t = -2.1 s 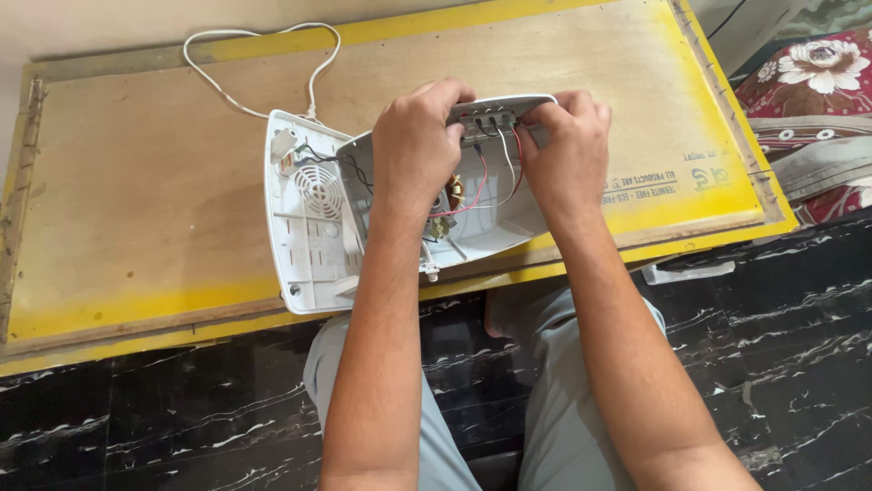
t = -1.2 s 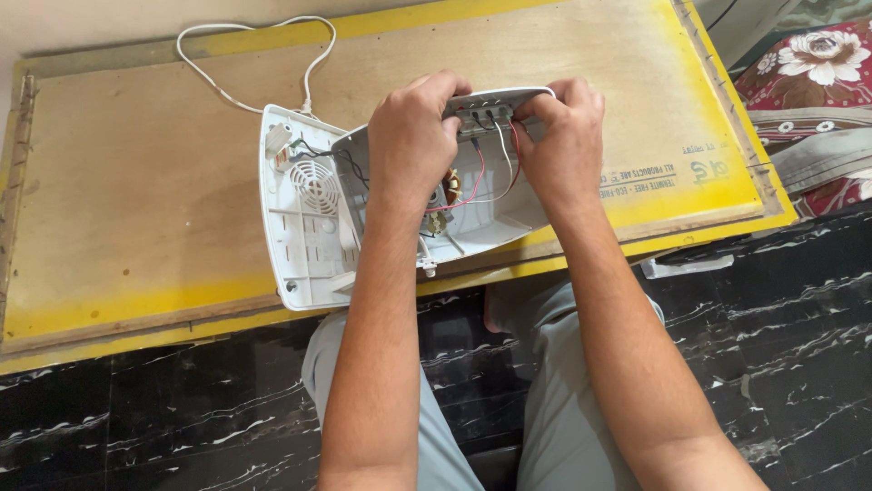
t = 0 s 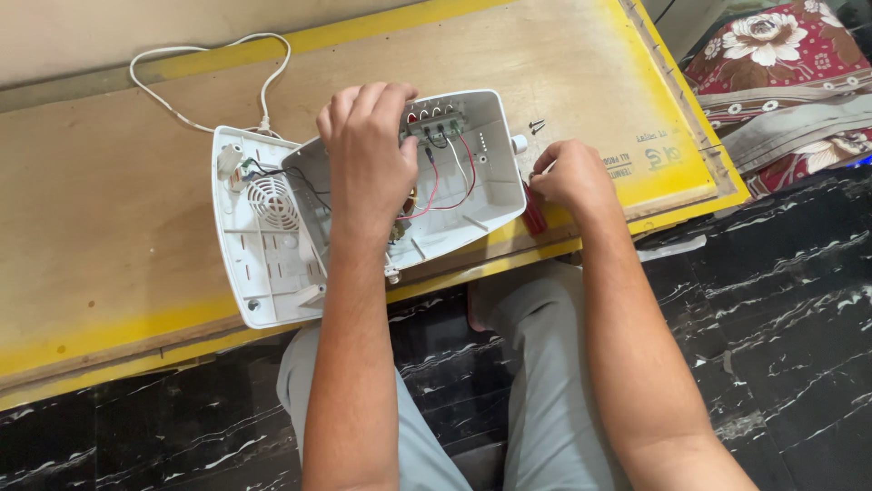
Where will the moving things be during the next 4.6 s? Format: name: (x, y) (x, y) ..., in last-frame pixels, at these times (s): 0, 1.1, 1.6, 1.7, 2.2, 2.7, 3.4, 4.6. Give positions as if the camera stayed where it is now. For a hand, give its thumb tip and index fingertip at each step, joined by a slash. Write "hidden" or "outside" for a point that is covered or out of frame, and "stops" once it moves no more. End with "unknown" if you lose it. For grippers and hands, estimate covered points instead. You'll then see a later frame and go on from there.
push-button switch block with red and white buttons: (435, 124) (440, 127) (442, 128) (443, 127) (439, 132) (439, 152) (428, 151) (406, 159)
right hand: (539, 180)/(538, 171) (432, 172)/(474, 110) (435, 164)/(473, 110) (436, 164)/(476, 110) (441, 157)/(469, 107) (461, 144)/(461, 137) (489, 187)/(483, 181) (439, 180)/(441, 160)

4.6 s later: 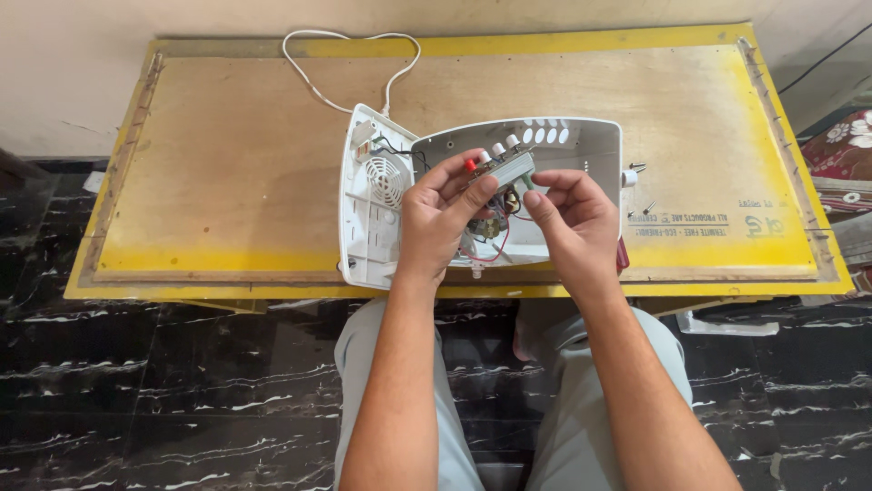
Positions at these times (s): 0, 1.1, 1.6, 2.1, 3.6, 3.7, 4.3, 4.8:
right hand: (531, 195)/(537, 178) (552, 190)/(546, 167) (590, 176)/(592, 147) (599, 191)/(604, 164) (526, 202)/(525, 191) (525, 202)/(525, 193) (525, 203)/(525, 194) (512, 210)/(508, 205)

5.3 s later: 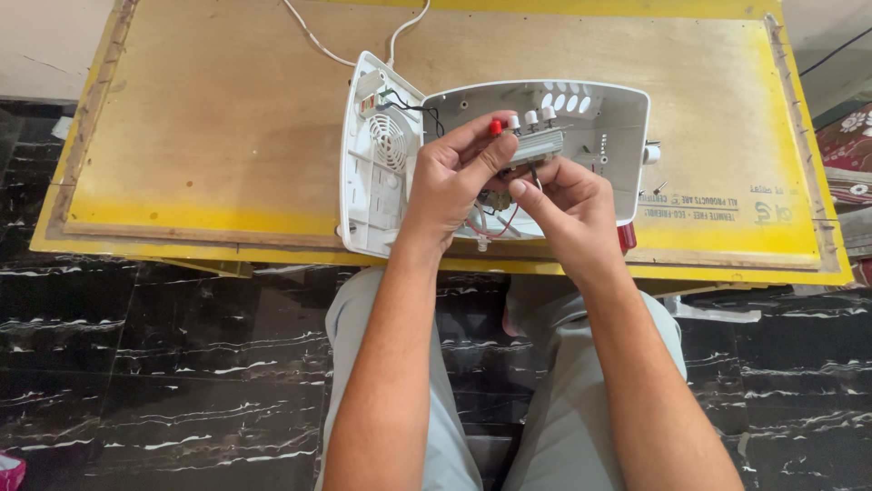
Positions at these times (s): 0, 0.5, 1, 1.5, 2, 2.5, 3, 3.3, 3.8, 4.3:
push-button switch block with red and white buttons: (533, 142) (534, 141) (535, 144) (524, 133) (528, 131) (531, 135) (527, 136) (528, 135) (524, 134) (515, 135)
left hand: (512, 145)/(514, 118) (513, 143)/(512, 120) (512, 142)/(511, 119) (500, 132)/(495, 91) (514, 151)/(519, 145) (532, 170)/(527, 155) (516, 162)/(519, 152) (514, 159)/(518, 151) (505, 155)/(512, 147) (497, 153)/(503, 144)
right hand: (518, 186)/(520, 189) (546, 167)/(536, 169) (535, 170)/(534, 179) (560, 159)/(543, 169) (566, 170)/(565, 144) (555, 168)/(561, 155) (554, 171)/(550, 152) (544, 172)/(545, 157) (550, 169)/(552, 152) (628, 153)/(636, 128)

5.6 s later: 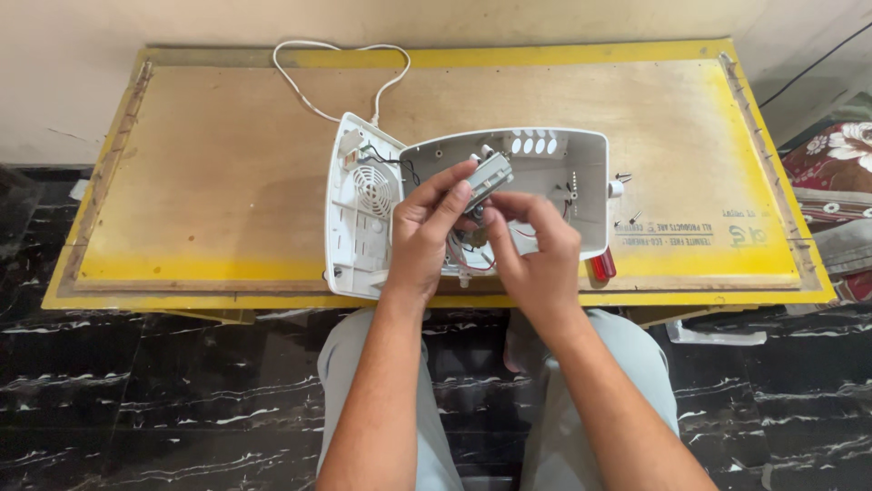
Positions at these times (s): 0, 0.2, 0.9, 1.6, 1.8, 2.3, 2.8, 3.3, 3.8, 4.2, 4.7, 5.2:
push-button switch block with red and white buttons: (485, 176) (486, 175) (486, 166) (472, 166) (455, 159) (451, 161) (455, 161) (467, 165) (479, 190) (496, 203) (506, 208) (510, 205)
left hand: (464, 189)/(472, 168) (467, 190)/(464, 157) (468, 183)/(466, 152) (454, 185)/(463, 167) (433, 180)/(441, 161) (427, 179)/(436, 162) (429, 179)/(438, 160) (439, 180)/(444, 166) (452, 182)/(449, 145) (466, 183)/(476, 175) (472, 182)/(482, 205) (479, 185)/(488, 199)
right hand: (492, 211)/(499, 198) (490, 214)/(496, 198) (497, 222)/(504, 184) (531, 207)/(537, 166) (539, 205)/(544, 159) (509, 243)/(516, 241) (496, 272)/(504, 262) (480, 282)/(496, 256) (560, 185)/(545, 166) (537, 195)/(514, 178) (553, 183)/(512, 199) (551, 183)/(522, 201)

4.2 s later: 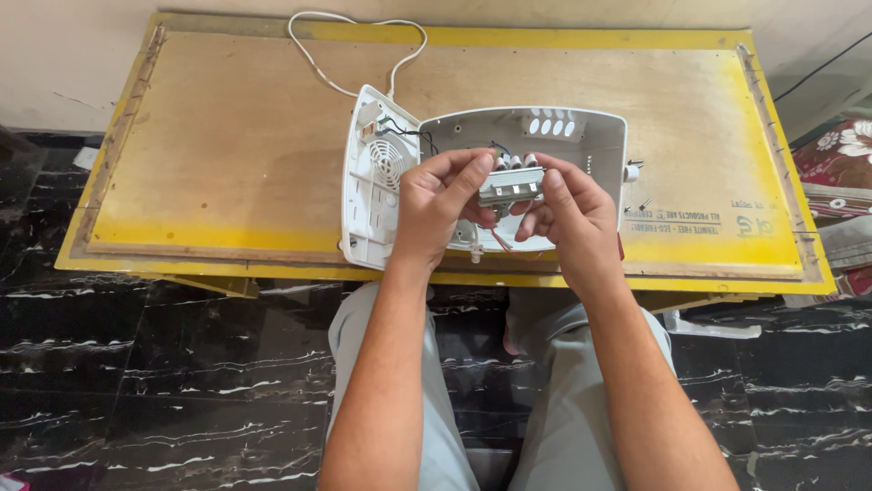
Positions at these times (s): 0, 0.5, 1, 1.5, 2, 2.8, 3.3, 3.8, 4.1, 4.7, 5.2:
push-button switch block with red and white buttons: (511, 183) (520, 189) (524, 186) (527, 184) (530, 174) (521, 182) (532, 182) (530, 189) (529, 188) (531, 189) (537, 194)
left hand: (483, 162)/(493, 154) (490, 161)/(497, 185) (496, 164)/(502, 179) (498, 165)/(505, 177) (503, 182)/(507, 143) (497, 179)/(502, 157) (505, 182)/(513, 149) (503, 188)/(512, 161) (503, 191)/(511, 166) (504, 187)/(513, 158) (511, 196)/(517, 167)
right hand: (552, 177)/(529, 159) (568, 166)/(526, 181) (565, 166)/(534, 184) (570, 164)/(535, 181) (549, 181)/(557, 144) (539, 186)/(547, 150) (529, 196)/(542, 154) (524, 205)/(543, 165) (523, 208)/(540, 172) (524, 205)/(546, 160) (529, 209)/(534, 173)

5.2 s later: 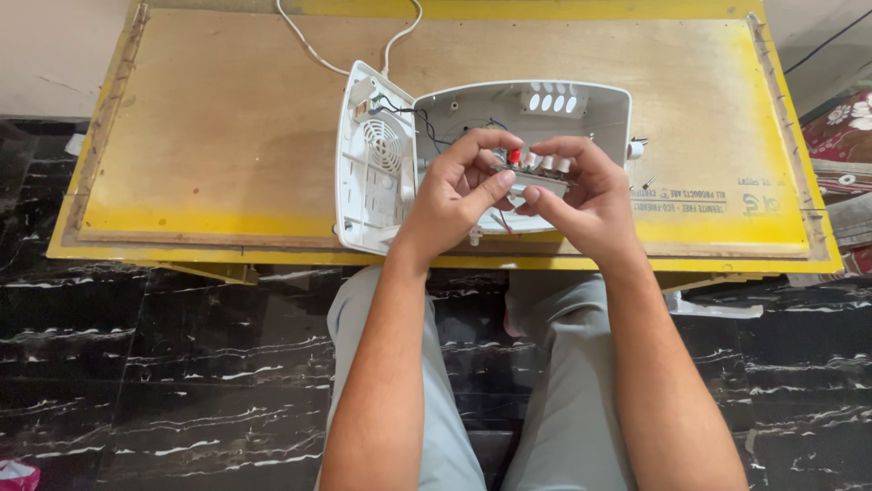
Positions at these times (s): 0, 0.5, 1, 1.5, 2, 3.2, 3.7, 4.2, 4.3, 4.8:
push-button switch block with red and white buttons: (537, 173) (533, 173) (533, 159) (532, 163) (531, 158) (530, 162) (534, 158) stops
left hand: (511, 176)/(517, 146) (508, 173)/(515, 145) (508, 166)/(512, 129) (511, 180)/(511, 133) (504, 169)/(510, 129) (504, 171)/(507, 140) (506, 167)/(511, 124) stops
right hand: (528, 189)/(534, 151) (524, 189)/(530, 152) (533, 176)/(555, 122) (539, 173)/(558, 139) (537, 173)/(562, 127) (533, 178)/(558, 131) (535, 174)/(567, 128) stops

